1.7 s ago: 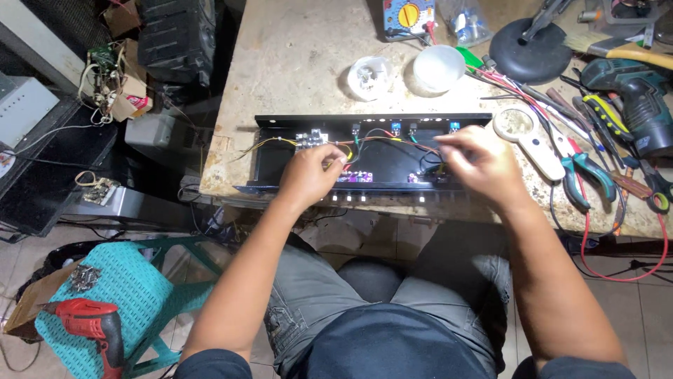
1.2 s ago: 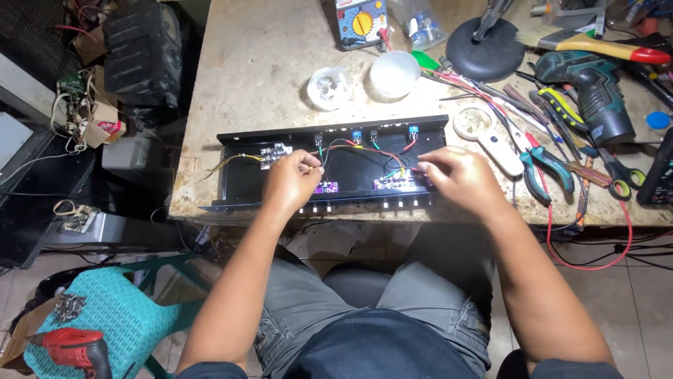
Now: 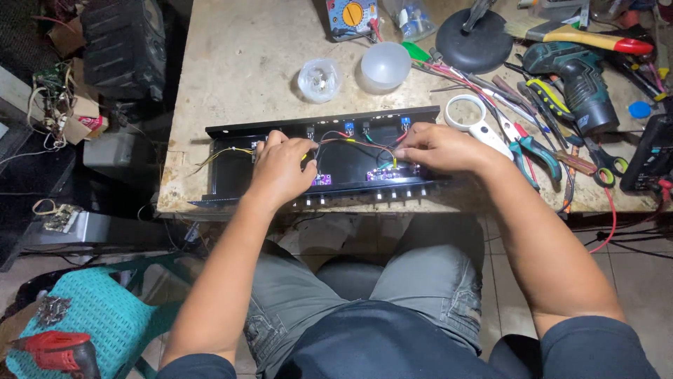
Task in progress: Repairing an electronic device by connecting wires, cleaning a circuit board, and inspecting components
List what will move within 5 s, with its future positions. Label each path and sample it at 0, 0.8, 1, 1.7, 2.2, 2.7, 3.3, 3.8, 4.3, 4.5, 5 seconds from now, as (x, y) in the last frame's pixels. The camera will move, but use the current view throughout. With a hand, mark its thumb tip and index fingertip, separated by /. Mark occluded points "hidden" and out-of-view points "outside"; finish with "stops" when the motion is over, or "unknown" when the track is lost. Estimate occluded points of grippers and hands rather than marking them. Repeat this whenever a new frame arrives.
black metal chassis with circuit boards: (324, 160) (324, 160) (324, 160) (324, 160) (324, 160) (324, 160) (324, 160) (324, 160) (313, 166) (337, 156) (343, 155)
left hand: (312, 166)/(315, 150) (321, 168)/(324, 145) (354, 166)/(362, 146) (374, 171)/(370, 161) (321, 166)/(316, 168) (379, 174)/(382, 168) (315, 161)/(317, 149) (313, 165)/(314, 165) (178, 205)/(173, 197) (168, 185)/(170, 174) (205, 161)/(210, 168)
right hand: (400, 153)/(398, 156) (374, 155)/(376, 153) (388, 137)/(387, 132) (383, 162)/(368, 138) (414, 143)/(406, 137) (412, 159)/(404, 162) (389, 160)/(383, 142) (377, 154)/(377, 150) (480, 156)/(468, 153) (475, 152)/(469, 150) (476, 152)/(469, 156)

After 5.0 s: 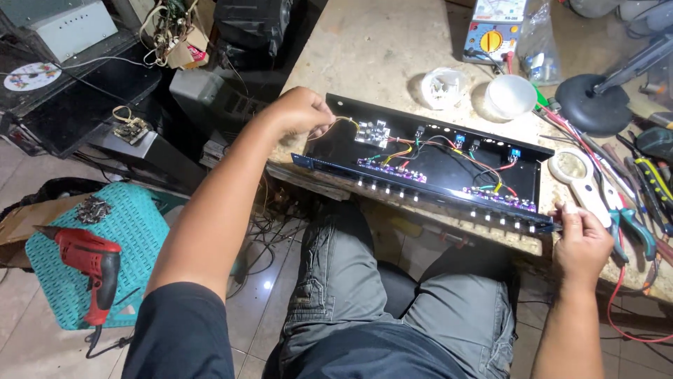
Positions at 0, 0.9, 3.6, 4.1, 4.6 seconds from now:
black metal chassis with circuit boards: (429, 165) (429, 157) (528, 162) (515, 163) (431, 149)
left hand: (327, 121)/(330, 129) (287, 153)/(289, 150) unknown
right hand: (570, 207)/(560, 209) (552, 223)/(551, 220) (569, 202)/(561, 209) (559, 194)/(543, 193) (530, 196)/(526, 198)

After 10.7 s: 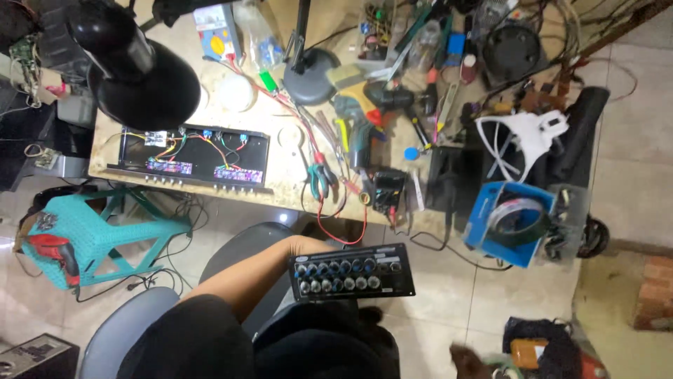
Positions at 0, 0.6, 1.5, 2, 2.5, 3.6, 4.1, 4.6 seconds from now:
control panel module with knobs: (352, 274) (359, 266) (287, 257) (271, 242) (275, 242) (287, 255) (286, 250) (266, 248)
paintbrush with yellow and red handle: (357, 95) (357, 95) (357, 95) (318, 96) (265, 266) (255, 292) (270, 295) (266, 309)
left hand: (344, 240)/(358, 240) (365, 255)/(370, 262) (284, 243)/(294, 257) (272, 229)/(281, 246) (273, 229)/(289, 230) (288, 246)/(306, 244) (284, 238)/(301, 246) (269, 225)/(261, 237)

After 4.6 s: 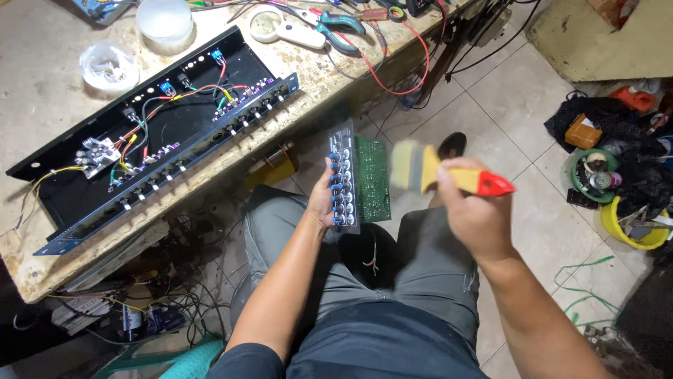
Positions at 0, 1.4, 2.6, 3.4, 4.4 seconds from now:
control panel module with knobs: (353, 179) (394, 192) (383, 194) (369, 178) (144, 272)
paintbrush with yellow and red handle: (447, 174) (430, 157) (500, 164) (499, 155) (408, 124)
left hand: (333, 149)/(337, 172) (387, 171)/(371, 164) (364, 165)/(374, 154) (395, 200)/(377, 146) (233, 266)/(93, 224)
right hand: (432, 177)/(433, 173) (432, 153)/(429, 150) (503, 160)/(503, 158) (480, 166)/(489, 155) (414, 146)/(406, 140)

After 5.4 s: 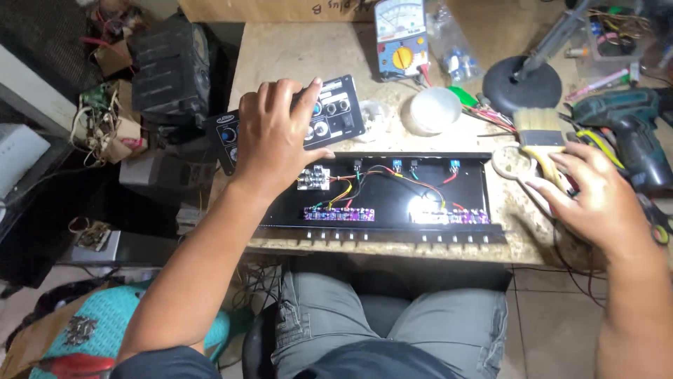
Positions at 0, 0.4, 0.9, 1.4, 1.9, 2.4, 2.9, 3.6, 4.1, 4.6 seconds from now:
control panel module with knobs: (290, 123) (284, 104) (293, 118) (294, 131) (301, 119) (297, 112) stops
left hand: (332, 153)/(315, 79) (320, 129)/(309, 66) (318, 137)/(323, 84) (275, 135)/(266, 118) (261, 113)/(263, 114) (256, 106)/(259, 107) (254, 106)/(256, 107) (249, 110)/(252, 108) stops
right hand: (537, 188)/(551, 159) (425, 251)/(427, 232) (440, 241)/(432, 231) (444, 223)/(443, 215) (319, 153)/(318, 148) (302, 130)/(300, 121) (302, 129)/(301, 123) (308, 139)/(314, 127) (265, 168)/(251, 130) (281, 158)/(274, 121)

